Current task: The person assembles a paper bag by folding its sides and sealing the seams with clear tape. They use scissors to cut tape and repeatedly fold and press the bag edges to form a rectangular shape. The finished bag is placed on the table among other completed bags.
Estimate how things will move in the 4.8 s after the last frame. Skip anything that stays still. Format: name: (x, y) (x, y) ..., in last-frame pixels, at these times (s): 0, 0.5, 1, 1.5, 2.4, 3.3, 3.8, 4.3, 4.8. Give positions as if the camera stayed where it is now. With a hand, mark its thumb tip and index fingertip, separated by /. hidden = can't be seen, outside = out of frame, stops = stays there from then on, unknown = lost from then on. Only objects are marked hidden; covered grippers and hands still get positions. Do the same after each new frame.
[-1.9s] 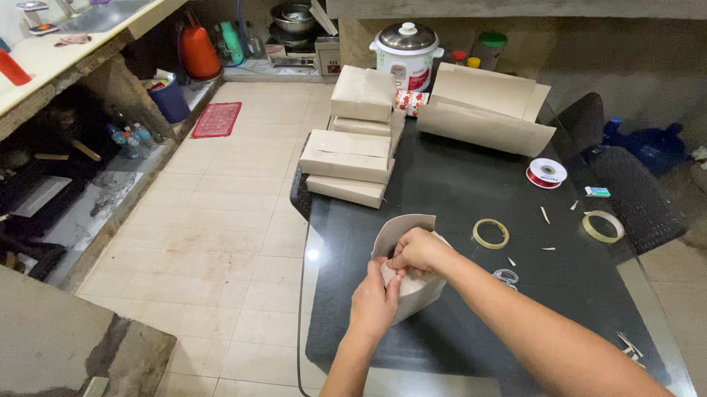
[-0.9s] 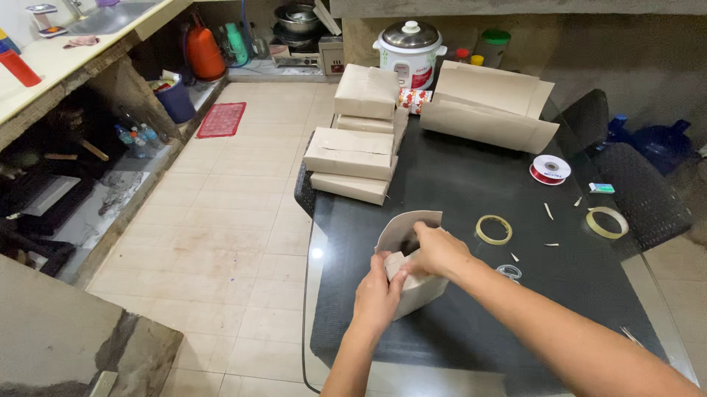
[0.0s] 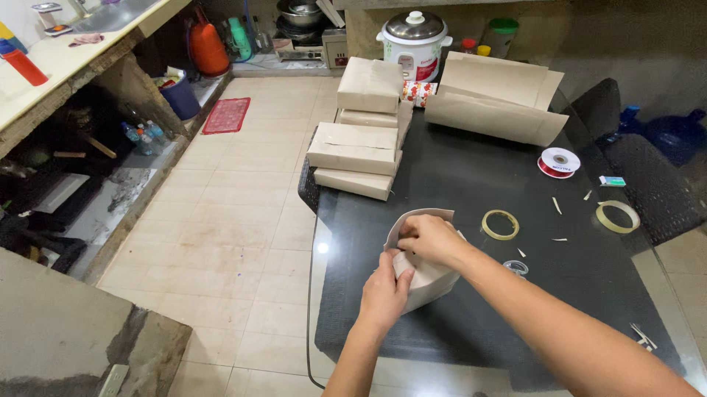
brown paper bag being folded: (425, 268) (425, 268) (424, 266) (426, 267) (423, 251) (452, 271) (443, 259) (444, 263) (447, 266)
left hand: (409, 270)/(395, 252) (410, 268)/(395, 252) (409, 269)/(392, 251) (410, 271)/(391, 251) (408, 256)/(367, 235) (452, 301)/(422, 247) (444, 276)/(431, 269) (420, 257)/(417, 256) (432, 258)/(426, 246)
right hand: (403, 244)/(402, 233) (402, 242)/(404, 233) (399, 246)/(403, 237) (409, 261)/(409, 257) (459, 227)/(467, 211) (430, 249)/(407, 234) (481, 260)/(486, 256) (470, 242)/(478, 248) (469, 242)/(470, 239)

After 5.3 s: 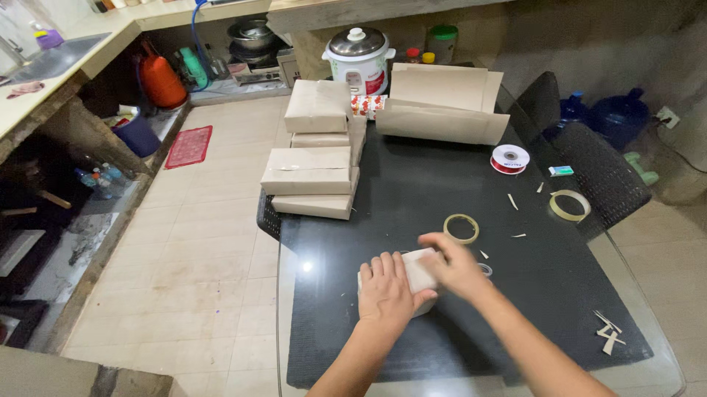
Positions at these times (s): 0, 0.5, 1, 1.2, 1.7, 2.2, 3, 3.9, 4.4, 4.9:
brown paper bag being folded: (409, 282) (398, 268) (421, 253) (430, 245) (437, 247) (422, 234) stops
clear-handled scissors: (483, 270) (466, 274) (477, 267) (476, 249) (505, 231) (518, 268) (532, 275) (531, 252) (529, 254) (526, 256)
thin roll of clear tape: (461, 228) (461, 228) (472, 233) (471, 248) (471, 211) (501, 240) (510, 244) (496, 247) (493, 241) (482, 238)
left hand: (437, 294)/(392, 260) (419, 271)/(376, 243) (434, 255)/(390, 236) (448, 251)/(407, 230) (454, 252)/(413, 229) (438, 238)/(398, 215) (483, 267)/(487, 238) (471, 231)/(475, 238) (449, 221)/(466, 225) (451, 217)/(463, 224)
right hand: (430, 248)/(424, 241) (480, 269)/(479, 268) (479, 279)/(477, 281) (480, 263)/(469, 259) (509, 219)/(497, 254) (528, 265)/(513, 292) (551, 274)/(527, 298) (532, 263)/(536, 257) (509, 236)/(489, 237) (497, 232)/(497, 237)

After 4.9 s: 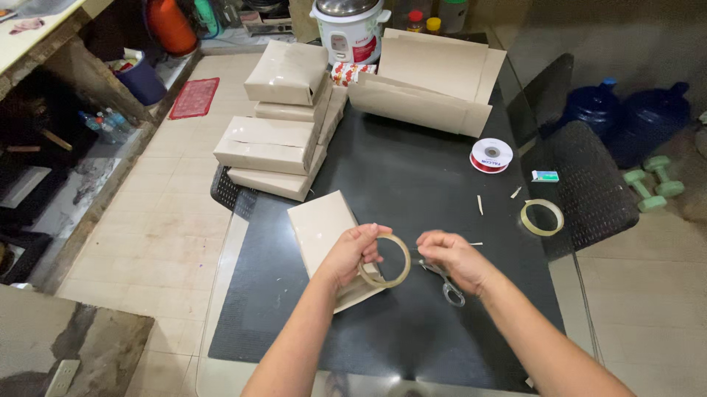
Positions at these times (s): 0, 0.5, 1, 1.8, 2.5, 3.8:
clear-handled scissors: (445, 281) (445, 281) (445, 281) (445, 281) (455, 283) (421, 272)
thin roll of clear tape: (383, 260) (380, 256) (408, 290) (414, 272) (419, 256) (420, 244)
left hand: (374, 225)/(389, 233) (372, 219)/(385, 227) (387, 281)/(395, 279) (421, 255)/(419, 240) (386, 226)/(397, 223) (390, 224)/(392, 212)
right hand: (423, 248)/(425, 253) (411, 247)/(399, 244) (454, 255)/(458, 260) (416, 245)/(416, 246) (469, 303)/(471, 290) (430, 272)/(416, 291)

